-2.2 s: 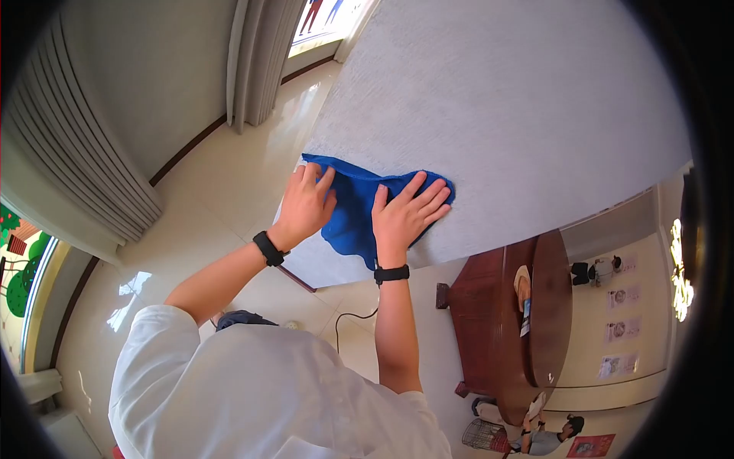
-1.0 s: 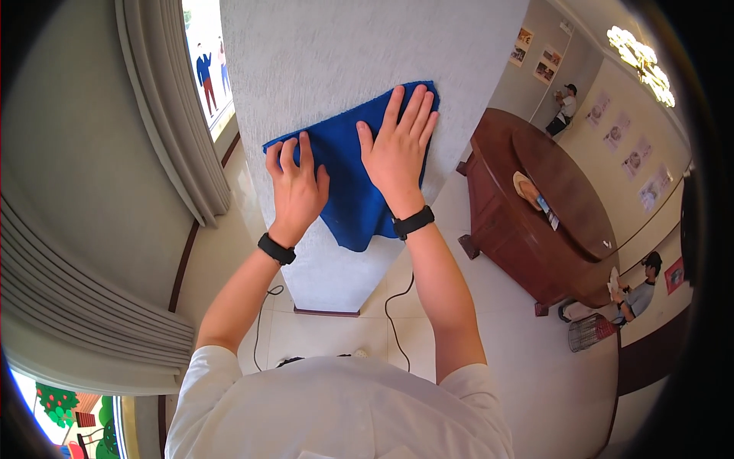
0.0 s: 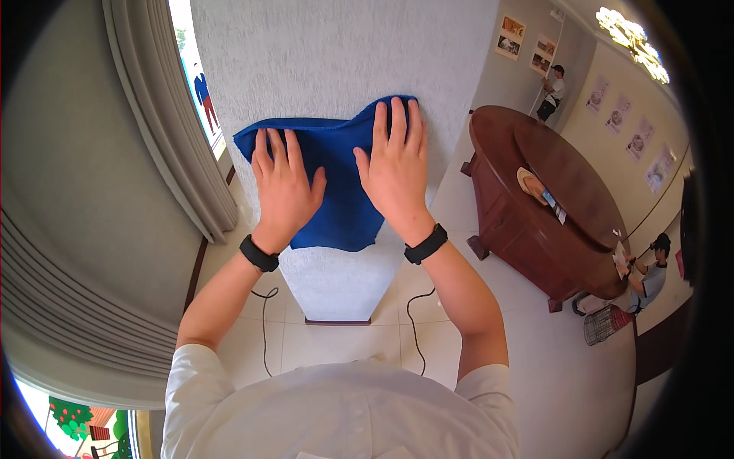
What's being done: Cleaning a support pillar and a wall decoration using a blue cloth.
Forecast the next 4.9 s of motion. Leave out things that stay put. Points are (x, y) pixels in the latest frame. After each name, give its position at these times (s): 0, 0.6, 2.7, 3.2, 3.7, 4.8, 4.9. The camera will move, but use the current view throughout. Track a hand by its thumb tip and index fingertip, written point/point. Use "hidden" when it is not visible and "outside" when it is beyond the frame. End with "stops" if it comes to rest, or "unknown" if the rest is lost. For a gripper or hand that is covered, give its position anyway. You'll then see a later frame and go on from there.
blue cloth: (335, 174) (339, 180) hidden hidden (321, 35) (282, 101) (285, 100)
right hand: (361, 147)/(386, 104) (361, 172)/(380, 132) unknown

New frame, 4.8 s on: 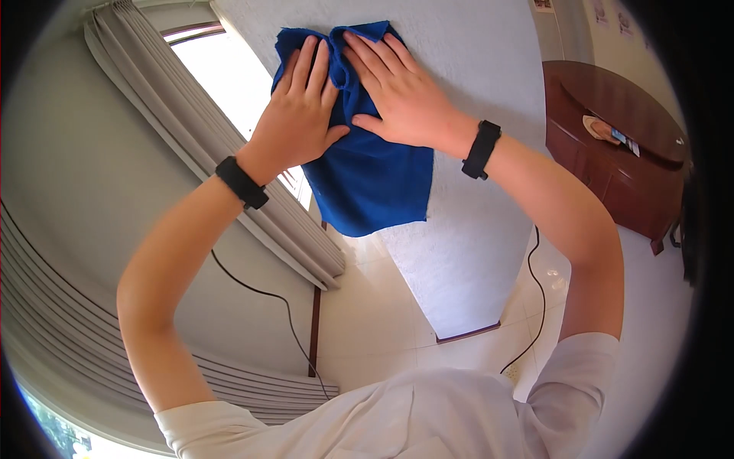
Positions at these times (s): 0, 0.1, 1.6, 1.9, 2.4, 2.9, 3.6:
blue cloth: (362, 143) (365, 142) hidden hidden hidden (483, 62) (507, 174)

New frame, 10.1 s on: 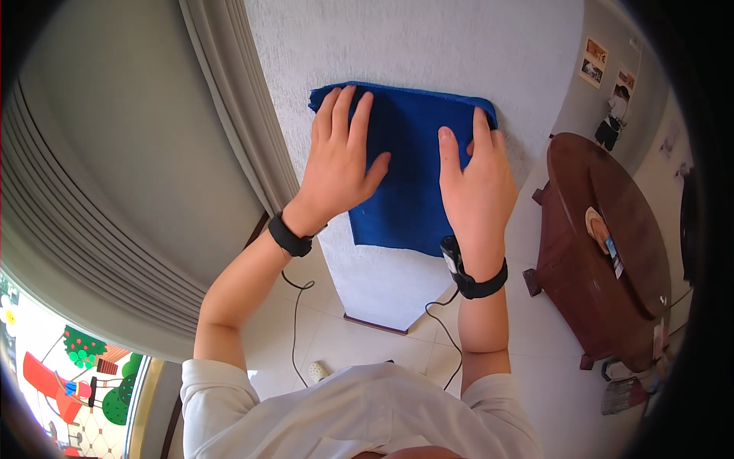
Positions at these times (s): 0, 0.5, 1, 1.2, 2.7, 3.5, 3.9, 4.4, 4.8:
blue cloth: (407, 158) (412, 166) (415, 167) (408, 161) (422, 236) (416, 230) (419, 229) (421, 225) (419, 238)
left hand: (383, 154)/(372, 96) (402, 150)/(380, 91) (407, 162)/(390, 105) (402, 164)/(377, 103) (414, 258)/(410, 213) (287, 161)/(284, 80) (339, 200)/(345, 147) (336, 173)/(339, 129) (368, 158)/(373, 120)
right hand: (446, 134)/(476, 120) (451, 128)/(486, 110) (458, 137)/(497, 112) (441, 142)/(482, 109) (437, 240)/(487, 227) (389, 233)/(435, 214) (392, 237)/(443, 213) (393, 225)/(434, 214) (399, 235)/(421, 234)

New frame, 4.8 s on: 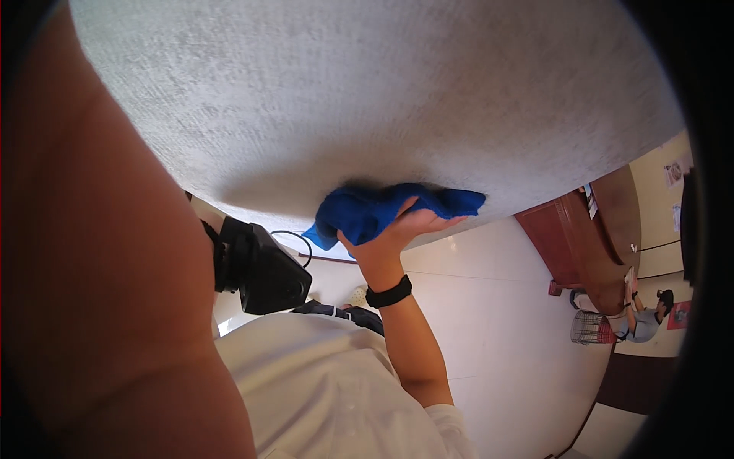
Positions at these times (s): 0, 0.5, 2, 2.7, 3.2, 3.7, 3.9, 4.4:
blue cloth: (373, 210) (370, 168) (366, 181) (335, 170) (329, 171) (323, 186) (320, 182) (398, 152)
left hand: (230, 274)/(202, 180) (315, 347)/(336, 255) (310, 182)/(339, 208) (231, 168)/(271, 170) (293, 186)/(278, 163) (314, 214)/(313, 183) (314, 207)/(307, 178) (357, 208)/(346, 164)
right hand: (344, 212)/(375, 201) (337, 171)/(346, 156) (352, 183)/(363, 163) (342, 175)/(362, 151) (339, 180)/(363, 158) (326, 193)/(340, 177) (325, 191)/(343, 178) (382, 164)/(448, 133)

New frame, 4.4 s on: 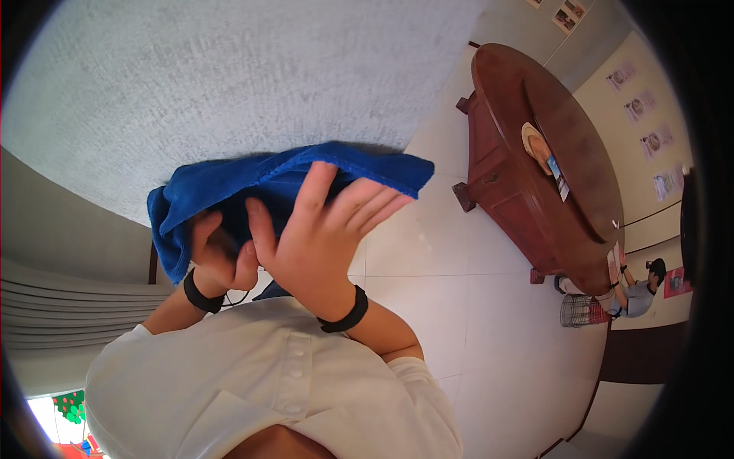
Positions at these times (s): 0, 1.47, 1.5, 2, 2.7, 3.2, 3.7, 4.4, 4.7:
blue cloth: (270, 184) (274, 217) (271, 217) (250, 227) (277, 308) (305, 283) (306, 293) (262, 262) (245, 245)
left hand: (251, 240)/(217, 205) (248, 244)/(262, 222) (244, 247)/(255, 223) (229, 259)/(206, 214) (219, 318)/(192, 288) (252, 301)/(258, 264) (258, 298)/(271, 277) (192, 239)/(197, 233) (154, 233)/(164, 228)
right hand: (255, 198)/(307, 157) (284, 221)/(324, 208) (287, 223)/(322, 207) (271, 256)/(318, 211) (260, 295)/(252, 272) (336, 286)/(333, 265) (306, 298)/(310, 277) (337, 282)/(313, 257) (334, 266)/(333, 241)

